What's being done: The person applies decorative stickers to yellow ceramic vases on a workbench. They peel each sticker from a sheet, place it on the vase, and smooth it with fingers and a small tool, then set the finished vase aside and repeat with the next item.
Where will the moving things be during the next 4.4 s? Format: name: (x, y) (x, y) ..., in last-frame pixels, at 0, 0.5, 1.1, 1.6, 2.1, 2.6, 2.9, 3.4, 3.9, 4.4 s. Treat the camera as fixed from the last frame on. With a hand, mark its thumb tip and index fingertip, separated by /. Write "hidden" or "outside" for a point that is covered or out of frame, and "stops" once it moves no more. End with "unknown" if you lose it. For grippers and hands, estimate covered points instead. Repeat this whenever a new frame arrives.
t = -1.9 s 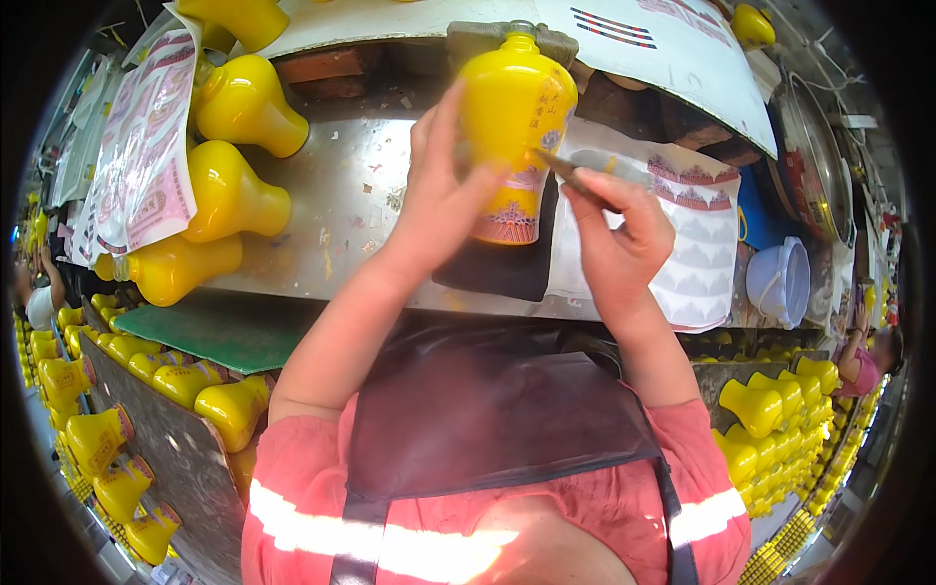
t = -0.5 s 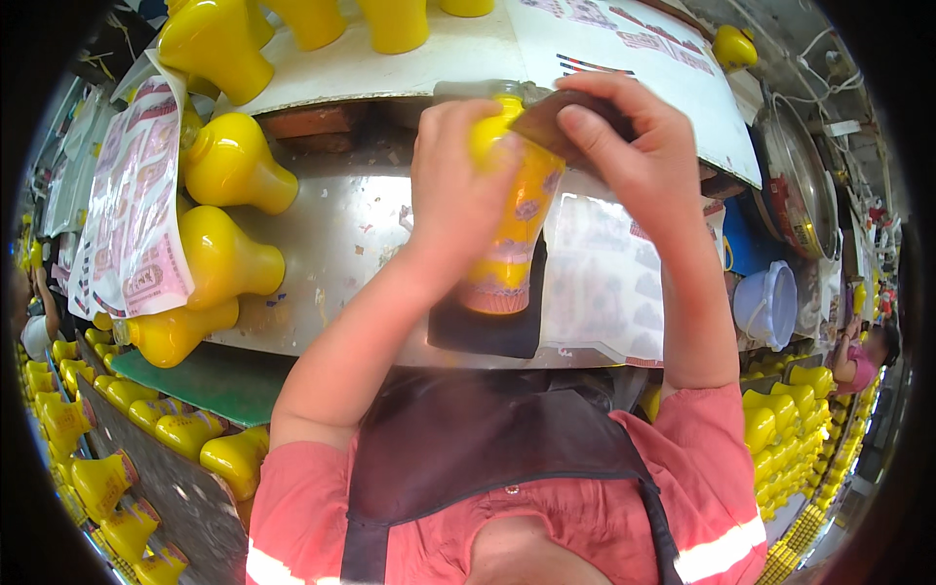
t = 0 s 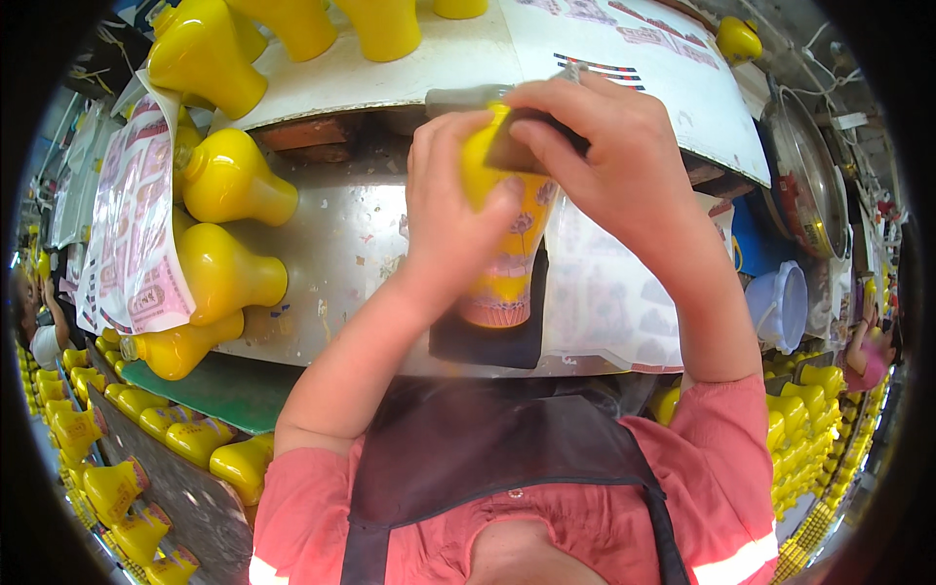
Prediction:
yellow ceramic vase with floral decals: (512, 216) (505, 210) (506, 211) (501, 212) (505, 202) (500, 206) (500, 208) (495, 208) (511, 207) (509, 215)
flat brown scraper tool: (529, 143) (566, 114) (546, 118) (536, 169) (524, 222) (511, 272) (524, 270) (566, 188) (556, 118) (527, 108)
left hand: (511, 183)/(486, 122) (484, 148)/(482, 105) (485, 136)/(489, 107) (491, 121)/(490, 114) (522, 149)/(499, 115) (459, 124)/(475, 118) (486, 169)/(469, 123) (481, 188)/(442, 127) (532, 220)/(465, 124) (528, 180)/(473, 122)
right hand: (530, 128)/(520, 101) (552, 103)/(544, 74) (549, 98)/(543, 72) (567, 179)/(561, 162) (486, 314)/(484, 305) (530, 288)/(520, 293) (550, 274)/(553, 271) (564, 189)/(584, 164) (548, 119)/(561, 83) (526, 97)/(529, 77)

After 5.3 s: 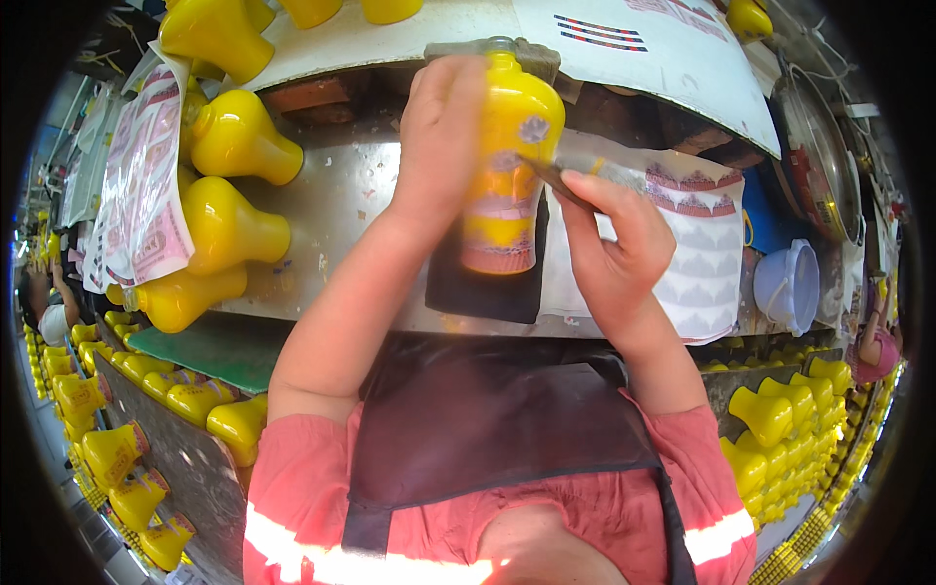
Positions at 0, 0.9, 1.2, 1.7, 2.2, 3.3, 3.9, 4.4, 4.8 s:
flat brown scraper tool: (556, 180) (517, 157) (510, 85) (551, 76) (496, 234) (628, 112) (632, 144) (664, 153) (597, 146)
narrow red and dark sticker strip: (603, 42) (603, 42) (603, 42) (603, 42) (603, 42) (603, 42) (601, 57) (539, 61) (515, 75)
left hand: (470, 65)/(480, 67) (460, 118)/(461, 81) (513, 158)/(456, 84) (514, 162)/(460, 85) (469, 136)/(437, 76) (471, 136)/(430, 94) (470, 143)/(437, 97) (490, 46)/(519, 47) (485, 75)/(471, 84)
right hand: (566, 203)/(566, 185) (519, 155)/(528, 119) (520, 81)/(522, 54) (544, 71)/(547, 37) (521, 221)/(524, 211) (646, 67)/(639, 65) (633, 92)/(640, 81) (575, 62)/(576, 69) (542, 75)/(557, 98)

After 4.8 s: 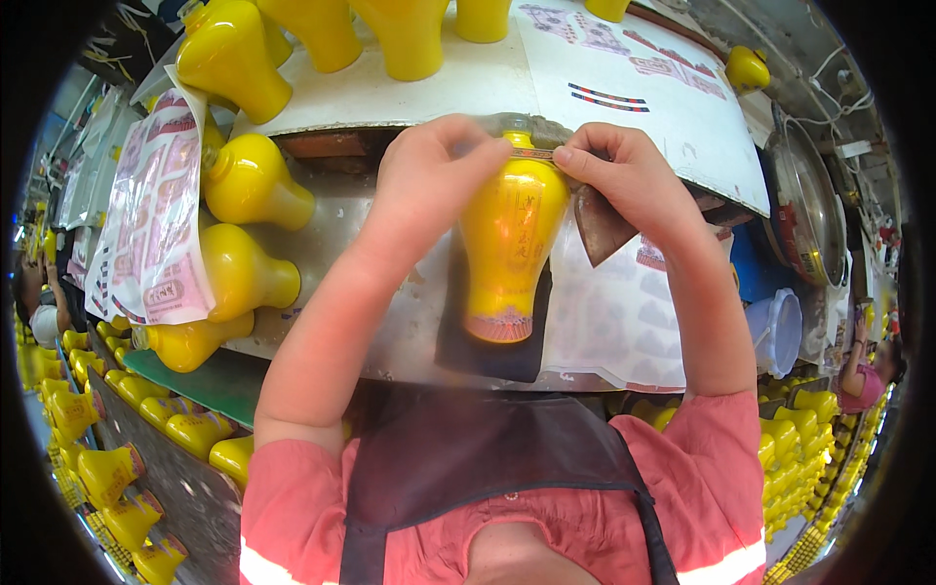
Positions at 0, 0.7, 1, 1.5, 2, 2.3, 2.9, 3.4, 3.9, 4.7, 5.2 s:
yellow ceramic vase with floral decals: (509, 234) (518, 261) (521, 278) (523, 297) (525, 293) (521, 285) (523, 282) (519, 300) (516, 310) stops
flat brown scraper tool: (601, 224) (601, 298) (601, 313) (603, 332) (622, 329) (616, 313) (616, 307) (614, 340) (615, 361) (616, 367) (609, 371)
narrow red and dark sticker strip: (532, 154) (547, 207) (552, 229) (556, 257) (551, 250) (546, 238) (549, 238) (538, 263) (532, 290) (533, 308) (534, 309)
left hand: (503, 150)/(488, 155) (510, 188)/(498, 183) (514, 208)/(509, 198) (520, 230)/(505, 227) (529, 230)/(512, 224) (528, 220)/(511, 214) (515, 222)/(516, 202) (507, 238)/(506, 220) (503, 244)/(502, 234) (483, 274)/(492, 247) (514, 302)/(539, 234)
right hand: (556, 153)/(567, 174) (579, 212)/(588, 225) (579, 218)/(589, 229) (591, 242)/(594, 252) (590, 227)/(572, 188) (568, 221)/(559, 198) (581, 217)/(567, 199) (567, 252)/(547, 224) (566, 277)/(553, 230) (573, 288)/(566, 238) (573, 287)/(568, 249)

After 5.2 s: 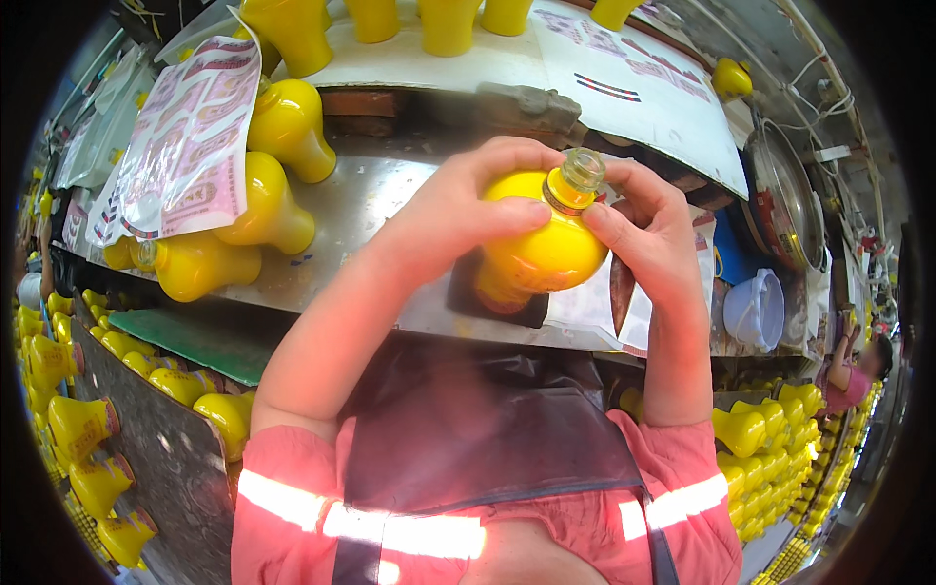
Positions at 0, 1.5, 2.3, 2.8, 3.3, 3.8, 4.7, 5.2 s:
yellow ceramic vase with floral decals: (540, 234) (549, 237) (542, 245) (527, 218) (520, 216) (523, 217) (532, 216) (529, 209)
flat brown scraper tool: (622, 287) (613, 282) (591, 299) (594, 253) (603, 242) (608, 243) (602, 237) (601, 235)
narrow red and dark sticker strip: (563, 206) (567, 209) (560, 214) (530, 178) (520, 174) (528, 178) (539, 167) (531, 163)
left hand: (542, 211)/(557, 170) (573, 194)/(561, 163) (559, 195)/(553, 161) (518, 163)/(525, 120) (507, 177)/(524, 120) (513, 179)/(529, 120) (536, 173)/(524, 119) (519, 168)/(525, 117)
right hand: (589, 206)/(581, 183) (594, 188)/(592, 177) (579, 215)/(586, 202) (558, 170)/(546, 157) (545, 171)/(538, 154) (546, 172)/(542, 152) (556, 157)/(541, 150) (546, 157)/(536, 148)

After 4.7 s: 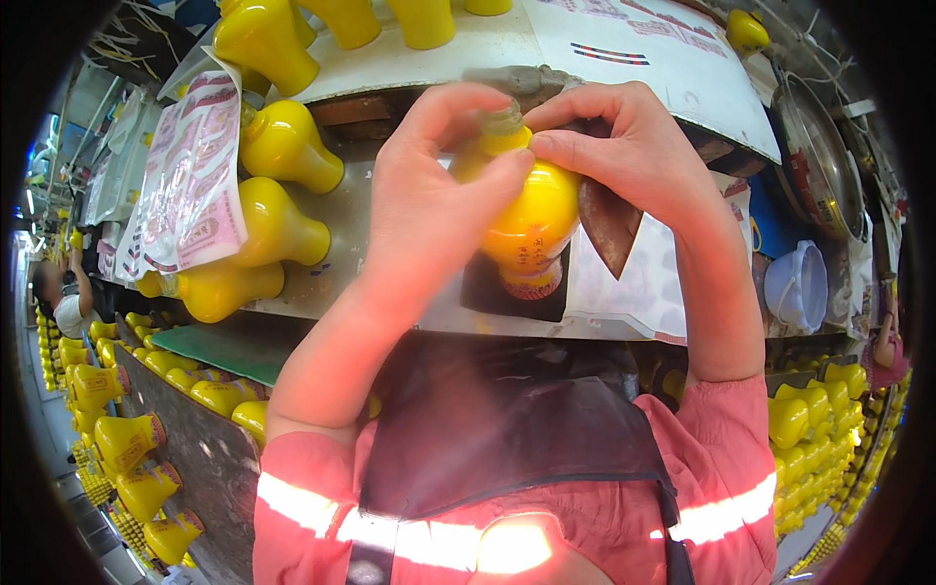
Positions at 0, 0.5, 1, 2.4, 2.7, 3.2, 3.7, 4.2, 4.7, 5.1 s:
flat brown scraper tool: (608, 225) (607, 223) (600, 240) (590, 297) (574, 313) (571, 316) (599, 315) (595, 317) (579, 326) (582, 327)
narrow red and dark sticker strip: (528, 155) (517, 152) (525, 148) (523, 171) (539, 176) (533, 170) (543, 171) hidden hidden hidden
left hand: (523, 163)/(503, 106) (501, 161)/(501, 103) (511, 157)/(495, 102) (512, 140)/(514, 118) (520, 157)/(525, 115) (501, 167)/(514, 101) (528, 149)/(522, 116) (550, 157)/(539, 129) (544, 164)/(533, 138) (546, 166)/(535, 139)
right hand: (542, 143)/(532, 135) (533, 143)/(525, 133) (550, 138)/(526, 125) (559, 211)/(561, 149) (543, 216)/(555, 144) (544, 205)/(556, 133) (586, 207)/(580, 159) (592, 212)/(592, 186) (571, 235)/(557, 216) (566, 243)/(554, 220)

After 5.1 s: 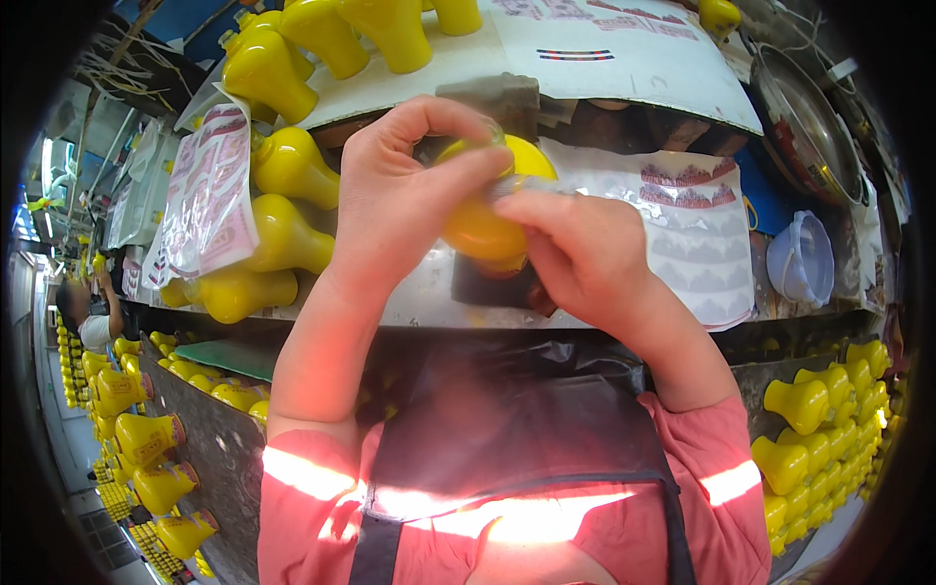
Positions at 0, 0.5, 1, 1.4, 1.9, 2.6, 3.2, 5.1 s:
flat brown scraper tool: (543, 297) (551, 289) (560, 267) (581, 235) (570, 211) (581, 210) (572, 243) (567, 289)
narrow red and dark sticker strip: hidden hidden (491, 164) (487, 146) (481, 146) (484, 148) (487, 158) (498, 164)
left hand: (492, 156)/(481, 135) (495, 151)/(487, 129) (485, 139)/(484, 117) (467, 119)/(476, 96) (464, 144)/(471, 89) (465, 132)/(474, 96) (471, 128)/(471, 108) (484, 173)/(488, 117)
right hand: (524, 223)/(498, 199) (528, 213)/(502, 195) (548, 173)/(523, 157) (539, 140)/(525, 123) (490, 135)/(506, 127) (511, 132)/(508, 135) (537, 154)/(521, 133) (540, 213)/(532, 203)

